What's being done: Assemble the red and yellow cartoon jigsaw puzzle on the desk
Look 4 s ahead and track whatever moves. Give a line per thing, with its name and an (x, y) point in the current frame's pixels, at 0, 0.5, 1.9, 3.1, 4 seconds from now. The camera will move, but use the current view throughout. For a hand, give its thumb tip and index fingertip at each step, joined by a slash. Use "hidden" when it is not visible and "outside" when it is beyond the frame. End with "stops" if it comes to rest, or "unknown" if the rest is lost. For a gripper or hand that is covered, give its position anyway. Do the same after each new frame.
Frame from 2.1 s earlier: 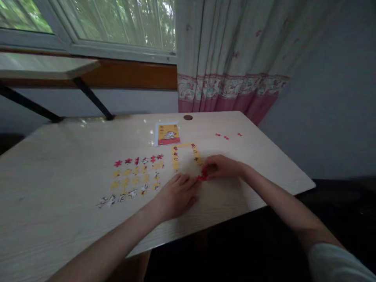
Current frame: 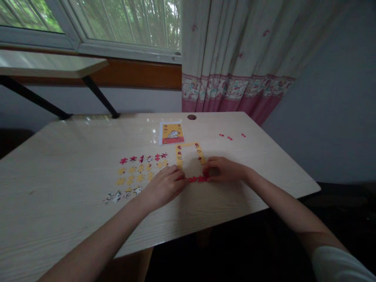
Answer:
left hand: (185, 184)/(188, 185) (185, 183)/(187, 184) (195, 201)/(196, 192) (197, 201)/(197, 191) (197, 204)/(199, 193)
right hand: (209, 181)/(204, 176) (208, 180)/(204, 175) (202, 181)/(203, 179) (199, 181)/(201, 181) (209, 176)/(212, 173)

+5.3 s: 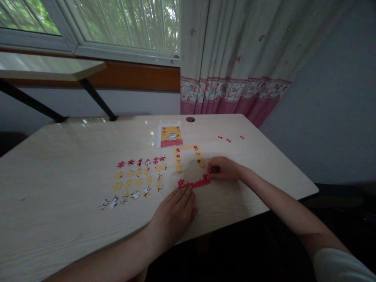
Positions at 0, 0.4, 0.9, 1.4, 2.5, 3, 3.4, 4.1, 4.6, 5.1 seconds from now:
red puzzle piece: (220, 137) (220, 137) (220, 138) (220, 145) (222, 149) (222, 150) (219, 150) (200, 157) (198, 160) (198, 163)
left hand: (194, 205)/(195, 195) (195, 206)/(195, 196) (196, 206)/(196, 197) (196, 206)/(196, 197) (196, 206)/(196, 198) (196, 205)/(197, 198) (187, 190)/(189, 190) (198, 165)/(198, 167) (197, 161)/(196, 164) (195, 164)/(195, 166)
right hand: (207, 179)/(211, 175) (213, 160)/(214, 160) (223, 143)/(220, 139) (219, 148)/(218, 146) (222, 150)/(221, 151) (222, 151)/(221, 151) (219, 151)/(217, 149) (201, 158)/(200, 155) (200, 161)/(202, 160) (204, 166)/(204, 163)

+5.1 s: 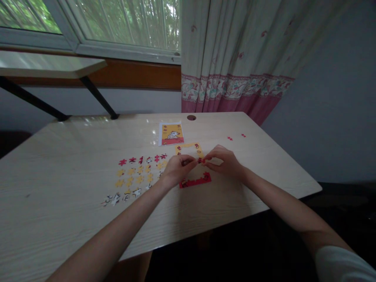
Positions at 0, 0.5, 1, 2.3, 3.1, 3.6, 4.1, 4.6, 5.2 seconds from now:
red puzzle piece: (200, 161) (204, 171) (204, 171) (205, 171) (207, 168) (218, 166) stops
red puzzle piece: (243, 136) (243, 136) (243, 136) (243, 136) (243, 136) (243, 136) (244, 135) (238, 140) (204, 170)
left hand: (196, 162)/(197, 164) (215, 205)/(214, 187) stops
right hand: (206, 164)/(205, 161) (208, 173)/(206, 170) (206, 171)/(207, 169) (207, 174)/(207, 169) (209, 168)/(211, 167) (220, 167)/(222, 167) (246, 136)/(247, 136) (237, 140)/(239, 141) (206, 170)/(206, 170)

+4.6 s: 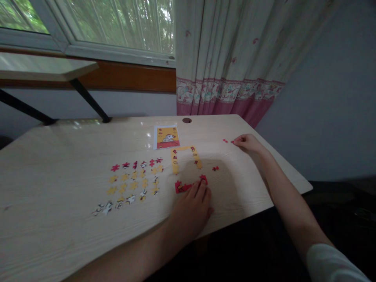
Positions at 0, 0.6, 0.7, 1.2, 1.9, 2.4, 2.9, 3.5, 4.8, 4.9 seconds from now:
red puzzle piece: (233, 142) (200, 173) (200, 173) (201, 174) (201, 172) stops
right hand: (233, 142)/(234, 143) (203, 173)/(202, 173) (202, 174)/(202, 173) (203, 174)/(202, 173) (215, 161)/(214, 162) (208, 166)/(207, 167) (203, 174)/(203, 172) (202, 168)/(203, 169) (217, 166)/(217, 165) (216, 170)/(215, 167)

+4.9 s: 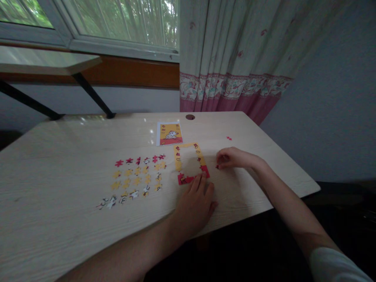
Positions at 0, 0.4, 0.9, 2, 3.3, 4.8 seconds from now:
left hand: (214, 202)/(211, 187) (215, 202)/(212, 187) (215, 207)/(213, 189) (205, 196)/(205, 183) (180, 179)/(179, 168) (179, 184)/(177, 169)

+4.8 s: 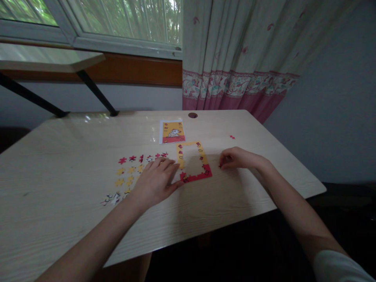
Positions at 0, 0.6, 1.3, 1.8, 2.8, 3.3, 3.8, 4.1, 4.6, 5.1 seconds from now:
red puzzle piece: (221, 165) (214, 161) (185, 166) (187, 166) (183, 172) stops
left hand: (181, 182)/(179, 167) (181, 177)/(179, 168) (183, 168)/(184, 168) (183, 168)/(184, 170) (176, 175)/(176, 178) (177, 175)/(177, 175) (180, 177)/(179, 175) (183, 183)/(178, 176) (182, 181)/(180, 173) (181, 179)/(178, 176)
right hand: (222, 168)/(220, 167) (217, 165)/(213, 163) (186, 168)/(191, 165) (191, 167)/(190, 166) (188, 170)/(187, 170) (187, 171)/(188, 169) (187, 174)/(189, 173) (189, 173)/(186, 173) (190, 173)/(185, 173) (223, 139)/(222, 139)

